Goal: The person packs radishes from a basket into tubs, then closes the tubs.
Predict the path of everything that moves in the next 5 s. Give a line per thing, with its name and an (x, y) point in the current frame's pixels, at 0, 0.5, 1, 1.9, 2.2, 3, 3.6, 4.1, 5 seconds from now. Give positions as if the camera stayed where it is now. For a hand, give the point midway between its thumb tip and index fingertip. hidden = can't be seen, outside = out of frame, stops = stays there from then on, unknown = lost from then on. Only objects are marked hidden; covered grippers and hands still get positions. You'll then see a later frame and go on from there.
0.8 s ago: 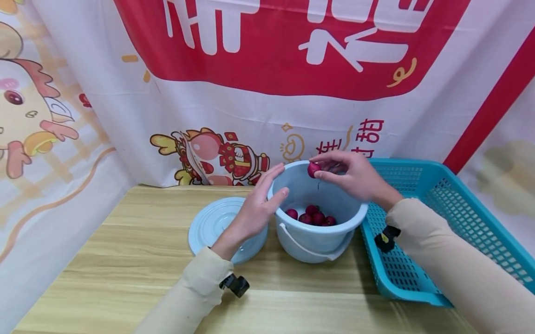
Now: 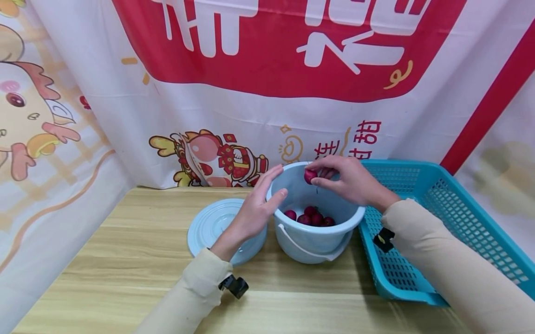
small red radish: (310, 175) (301, 212) stops
round light blue tub lid: (225, 230) (225, 230) (225, 230) (225, 230) (225, 230) (225, 230) (224, 232) (219, 234) (193, 206)
left hand: (281, 178) (282, 178) (267, 170) (186, 184) (177, 192) (182, 207) (181, 206) (181, 212) (151, 197)
right hand: (305, 177) (306, 176) (303, 169) (225, 166) (219, 185) (237, 207) (238, 212) (238, 212) (231, 186)

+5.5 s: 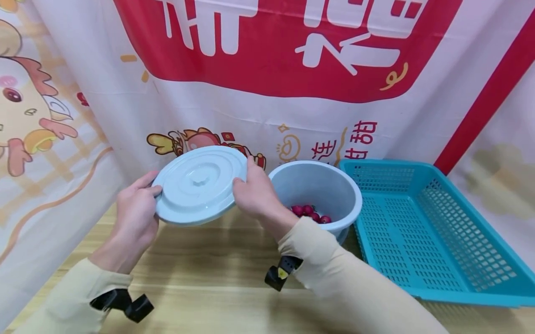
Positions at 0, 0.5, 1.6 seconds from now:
round light blue tub lid: (200, 184) (257, 172) (312, 194)
left hand: (155, 177) (211, 164) (267, 180)
right hand: (241, 164) (291, 153) (339, 180)

